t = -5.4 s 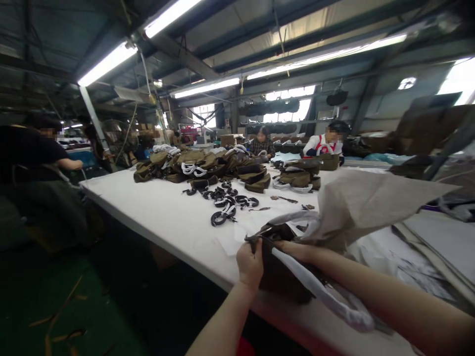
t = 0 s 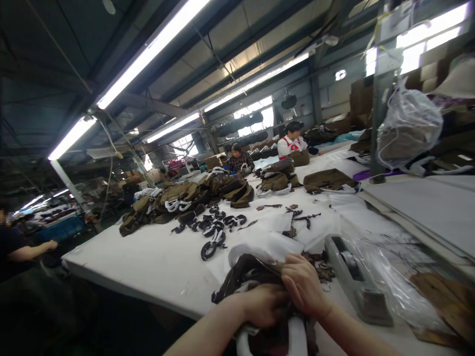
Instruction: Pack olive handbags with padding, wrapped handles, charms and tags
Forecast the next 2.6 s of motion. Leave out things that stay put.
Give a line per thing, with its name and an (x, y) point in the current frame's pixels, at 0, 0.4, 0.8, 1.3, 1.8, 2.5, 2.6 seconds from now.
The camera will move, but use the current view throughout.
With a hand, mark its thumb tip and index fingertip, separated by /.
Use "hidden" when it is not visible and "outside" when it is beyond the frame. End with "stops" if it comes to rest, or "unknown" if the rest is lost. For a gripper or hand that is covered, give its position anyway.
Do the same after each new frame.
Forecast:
olive handbag with wrapped handles: (266, 311) (267, 305) (267, 300) (273, 301) (279, 299) (288, 304) (287, 304)
beige padding paper: (280, 286) (274, 285) (269, 285) (274, 287) hidden hidden hidden
left hand: (289, 316)/(299, 311) (285, 297)/(292, 292) (258, 290)/(258, 290) (265, 285)/(261, 283) (309, 271)/(297, 280) (252, 279)/(245, 284) (246, 280)/(242, 286)
right hand: (281, 277)/(288, 290) (283, 264)/(290, 276) (280, 259)/(285, 269) (303, 255)/(303, 266) (312, 260)/(310, 268) (336, 262)/(334, 267) (332, 265)/(331, 269)

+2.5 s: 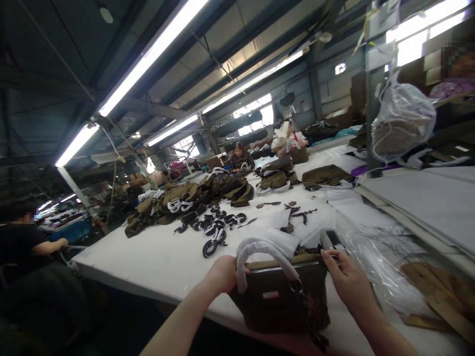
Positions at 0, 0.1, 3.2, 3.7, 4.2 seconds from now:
olive handbag with wrapped handles: (281, 293) (280, 293) (271, 272) (285, 262) (288, 272)
right hand: (324, 253)/(324, 258) (321, 255)/(321, 260) (276, 288)/(276, 257) (297, 293)/(299, 263) (301, 296)/(300, 281)

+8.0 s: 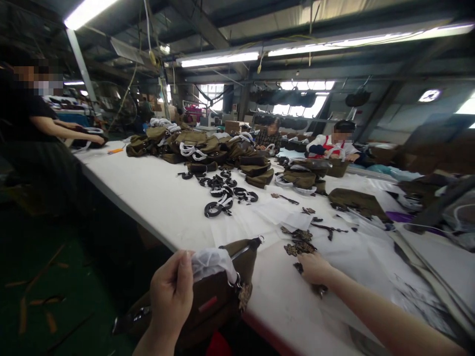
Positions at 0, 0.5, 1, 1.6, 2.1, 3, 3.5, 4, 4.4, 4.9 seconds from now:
olive handbag with wrapped handles: (208, 299) (209, 299) (211, 297) (214, 294) (216, 301) (292, 309) (288, 318) (293, 323) (293, 325) (290, 317)
translucent white wrapping sheet: (276, 218) (276, 218) (306, 251) (351, 301) (367, 282) stops
white handle tie strip: hidden hidden hidden hidden hidden hidden (330, 289) (305, 246) (311, 259) (304, 254)
left hand: (188, 256)/(194, 272) (194, 253)/(199, 271) (196, 252)/(202, 270) (200, 253)/(207, 263) (203, 253)/(203, 277) (297, 228)/(289, 246) (309, 238)/(302, 242) (305, 255)/(308, 263) (318, 249)/(300, 265) (303, 248)/(294, 270)
right hand: (295, 266)/(298, 264) (289, 249)/(290, 247) unknown

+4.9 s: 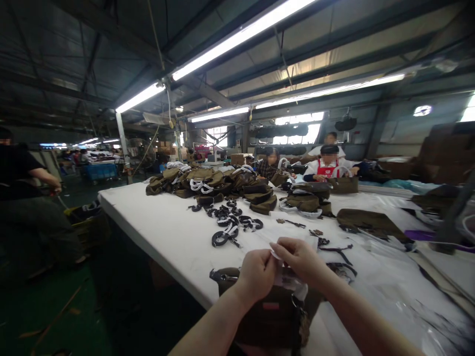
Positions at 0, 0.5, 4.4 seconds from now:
olive handbag with wrapped handles: (269, 309) (271, 313) (262, 301)
white handle tie strip: (278, 259) (280, 249) hidden
left hand: (277, 255)/(273, 274) (279, 253)/(283, 260) (234, 313)/(240, 327)
right hand: (272, 243)/(286, 257) (278, 236)/(285, 251) (465, 354)/outside

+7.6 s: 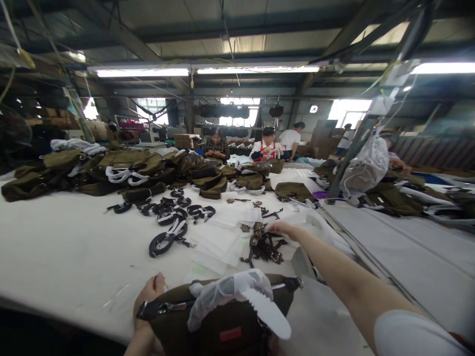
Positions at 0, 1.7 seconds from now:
right hand: (267, 227)/(268, 228) (299, 276)/(293, 253)

